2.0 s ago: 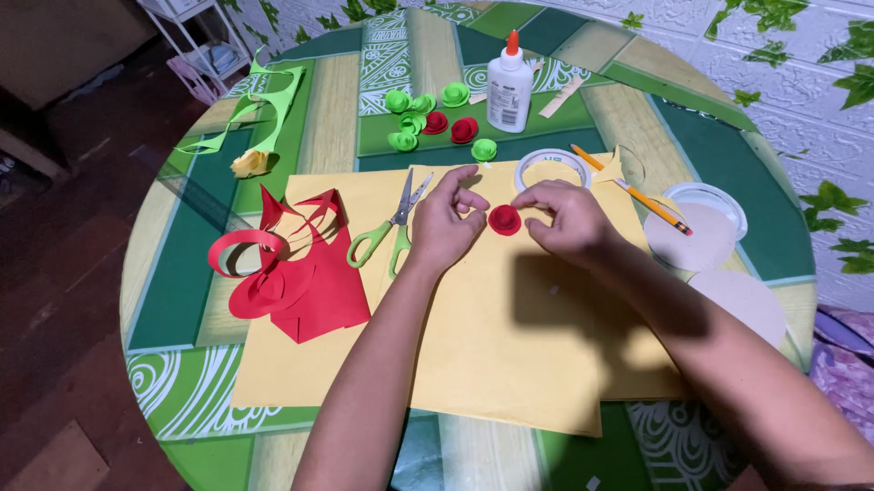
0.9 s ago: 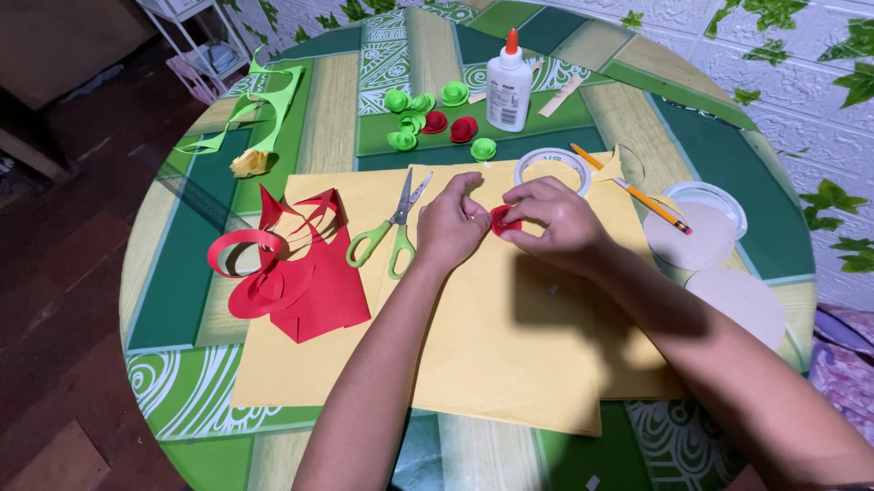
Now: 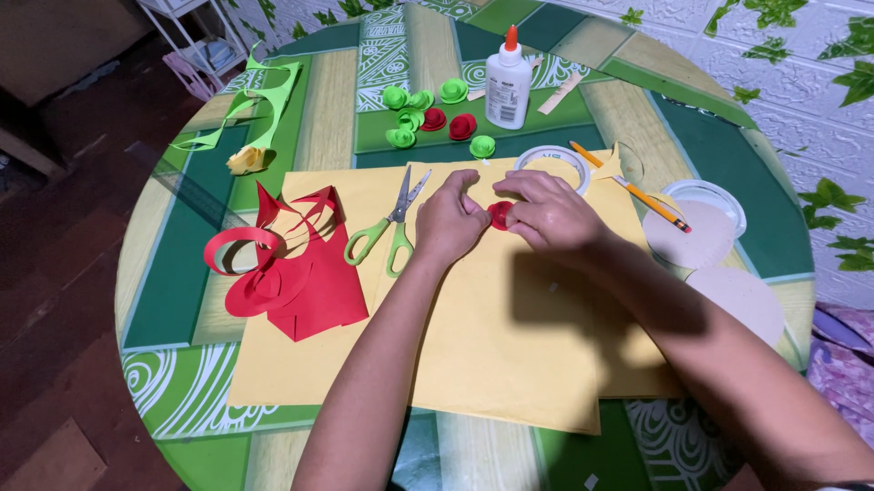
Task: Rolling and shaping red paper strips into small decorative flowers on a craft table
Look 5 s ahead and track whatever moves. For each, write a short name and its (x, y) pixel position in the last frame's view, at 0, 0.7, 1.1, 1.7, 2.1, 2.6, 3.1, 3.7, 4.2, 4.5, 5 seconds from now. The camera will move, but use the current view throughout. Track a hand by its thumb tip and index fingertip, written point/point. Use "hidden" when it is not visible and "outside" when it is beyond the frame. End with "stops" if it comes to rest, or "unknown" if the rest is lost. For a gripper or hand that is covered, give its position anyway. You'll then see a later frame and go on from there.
left hand: (482, 219)/(474, 176) (486, 209)/(474, 178) (490, 210)/(472, 178) (482, 196)/(467, 177) (480, 196)/(465, 175) (481, 199)/(466, 177) (483, 209)/(471, 178) (481, 218)/(478, 181) (484, 212)/(483, 178) (484, 206)/(478, 168) (493, 209)/(487, 165)
right hand: (507, 226)/(512, 224) (523, 212)/(505, 196) (511, 240)/(498, 190) (514, 231)/(496, 193) (508, 244)/(504, 217) (504, 241)/(505, 219) (506, 235)/(502, 203) (509, 230)/(500, 203) (522, 220)/(507, 195) (525, 206)/(512, 201) (522, 197)/(515, 204)

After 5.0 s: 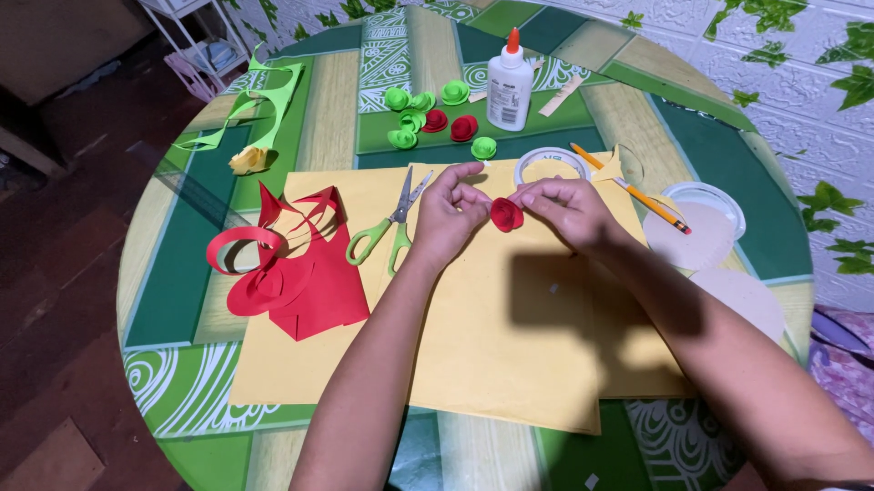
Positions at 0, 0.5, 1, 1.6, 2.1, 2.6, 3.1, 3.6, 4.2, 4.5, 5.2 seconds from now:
red rolled paper flower: (507, 214) (507, 217) (525, 192) (543, 177) (538, 185) (547, 182) (536, 180) (523, 178) (529, 202) (526, 205) (526, 210)
left hand: (492, 209)/(486, 165) (497, 210)/(497, 167) (475, 192)/(465, 157) (473, 191)/(463, 159) (548, 218)/(502, 128) (519, 193)/(514, 128) (513, 174)/(527, 135) (504, 181)/(475, 135) (501, 186)/(483, 166) (513, 189)/(485, 176) (519, 205)/(488, 179)
right hand: (522, 197)/(514, 205) (519, 219)/(519, 217) (538, 187)/(539, 183) (564, 165)/(564, 169) (555, 172)/(554, 173) (567, 172)/(569, 171) (578, 168)/(568, 158) (548, 209)/(544, 132) (539, 182)/(530, 175) (540, 181)/(530, 179) (525, 197)/(524, 185)

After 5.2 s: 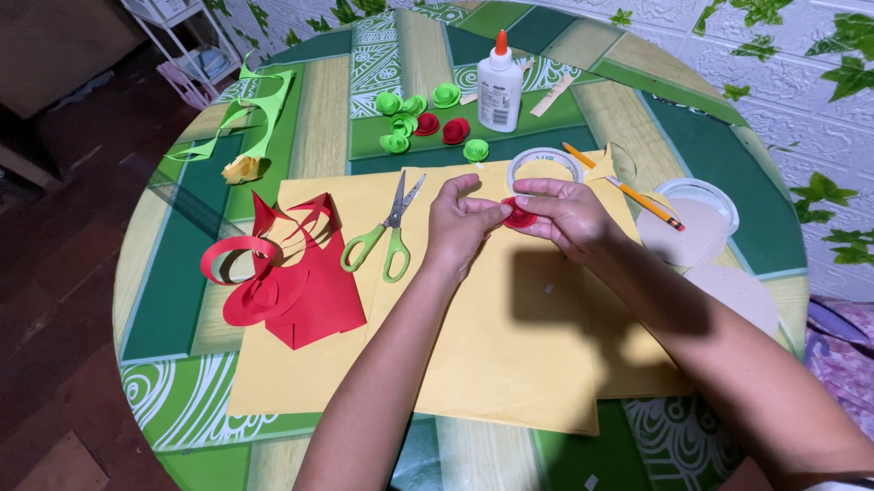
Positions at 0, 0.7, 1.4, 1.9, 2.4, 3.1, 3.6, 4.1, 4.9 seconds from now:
red rolled paper flower: (518, 211) (522, 197) (489, 127) (416, 144) stops
left hand: (511, 207)/(480, 181) (472, 185)/(465, 179) (539, 231)/(534, 206) (537, 229)/(536, 214) (514, 218)/(504, 227) (503, 208)/(497, 216) (523, 216)/(508, 227) (507, 204)/(505, 226) (456, 207)/(441, 150)
right hand: (516, 198)/(516, 186) (535, 176)/(524, 173) (489, 131)/(493, 108) (456, 109)/(450, 84) (462, 149)/(440, 143) (503, 135)/(485, 127) (533, 191)/(521, 179) (533, 195)/(521, 180) (524, 203)/(516, 186)

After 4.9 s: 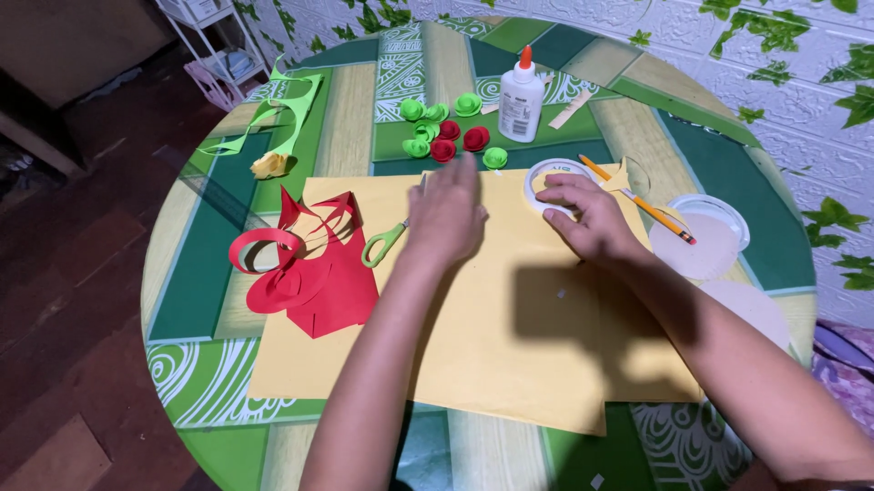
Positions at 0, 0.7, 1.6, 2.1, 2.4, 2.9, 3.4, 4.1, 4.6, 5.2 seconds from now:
red paper sheet with cutouts: (332, 276) (372, 289) (492, 202) (505, 266) (515, 278) (541, 267) (580, 267) (564, 262) (561, 266) (564, 271)
red paper spiral strip: (280, 273) (280, 273) (477, 185) (492, 213) (485, 227) (471, 199) (432, 146) (492, 202) (498, 205) (449, 184)
left hand: (480, 211)/(468, 156) (361, 196)/(349, 172) (459, 153)/(477, 138) (328, 195)/(329, 183) (378, 197)/(387, 175) (448, 189)/(453, 195) (397, 150)/(399, 163) (497, 197)/(474, 164) (492, 205)/(489, 199) (428, 156)/(428, 159)
right hand: (545, 211)/(539, 195) (508, 223)/(496, 203) (540, 182)/(526, 181) (586, 154)/(556, 165) (582, 156)/(550, 168) (616, 135)/(580, 146) (661, 111)/(626, 119) (576, 171)/(600, 106) (539, 226)/(533, 218) (552, 205)/(548, 192)

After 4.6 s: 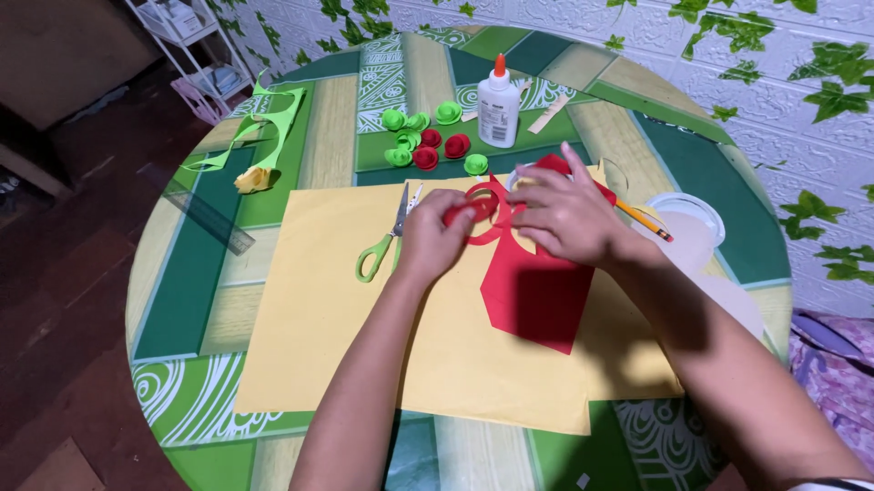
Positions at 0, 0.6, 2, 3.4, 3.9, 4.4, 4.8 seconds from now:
red paper sheet with cutouts: (541, 270) (545, 274) (547, 286) (542, 289) (541, 293) stops
red paper spiral strip: (477, 213) (427, 194) (487, 248) (451, 237) (404, 230) stops
left hand: (473, 213)/(470, 207) (406, 167)/(407, 170) (483, 232)/(498, 202) (418, 210)/(410, 166) (485, 261)/(470, 239) (472, 252)/(462, 240) (482, 241)/(456, 228)
right hand: (518, 231)/(512, 223) (530, 210)/(526, 197) (511, 252)/(502, 251) (515, 281)/(497, 276) (512, 283)/(497, 276) (512, 284)/(496, 278) (507, 293)/(490, 282)

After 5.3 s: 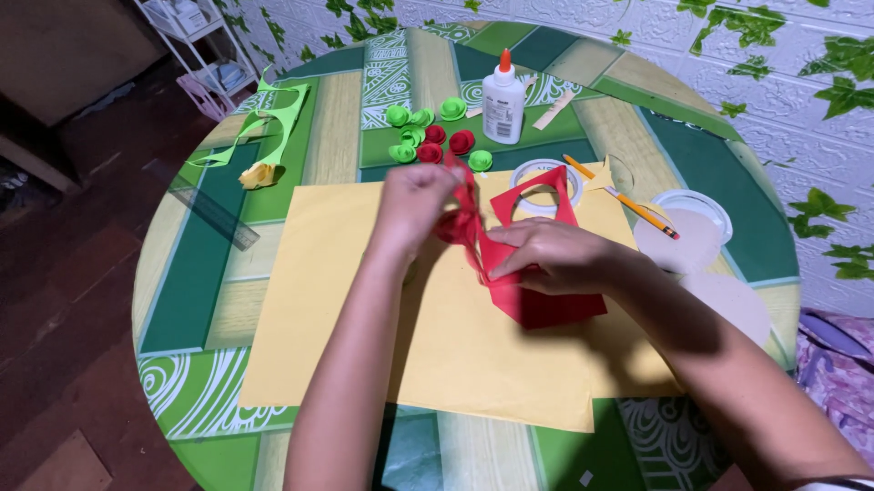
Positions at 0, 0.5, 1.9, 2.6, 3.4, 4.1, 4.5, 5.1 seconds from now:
red paper sheet with cutouts: (541, 289) (544, 280) (603, 173) stops
red paper spiral strip: (459, 211) (456, 199) (513, 190) (510, 254) (516, 267) (500, 255) stops
left hand: (468, 172)/(471, 186) (434, 148)/(438, 155) (480, 198)/(479, 183) (475, 207)/(484, 184) (512, 210)/(510, 254) (485, 248)/(478, 234) (478, 240)/(474, 229) (475, 256)/(474, 246)
right hand: (519, 282)/(491, 280) (532, 259)/(511, 253) (542, 177)/(540, 167) (545, 186)/(533, 186) (533, 243)/(521, 207) (522, 262)/(514, 212) (512, 214)/(495, 205) (528, 243)/(514, 194)

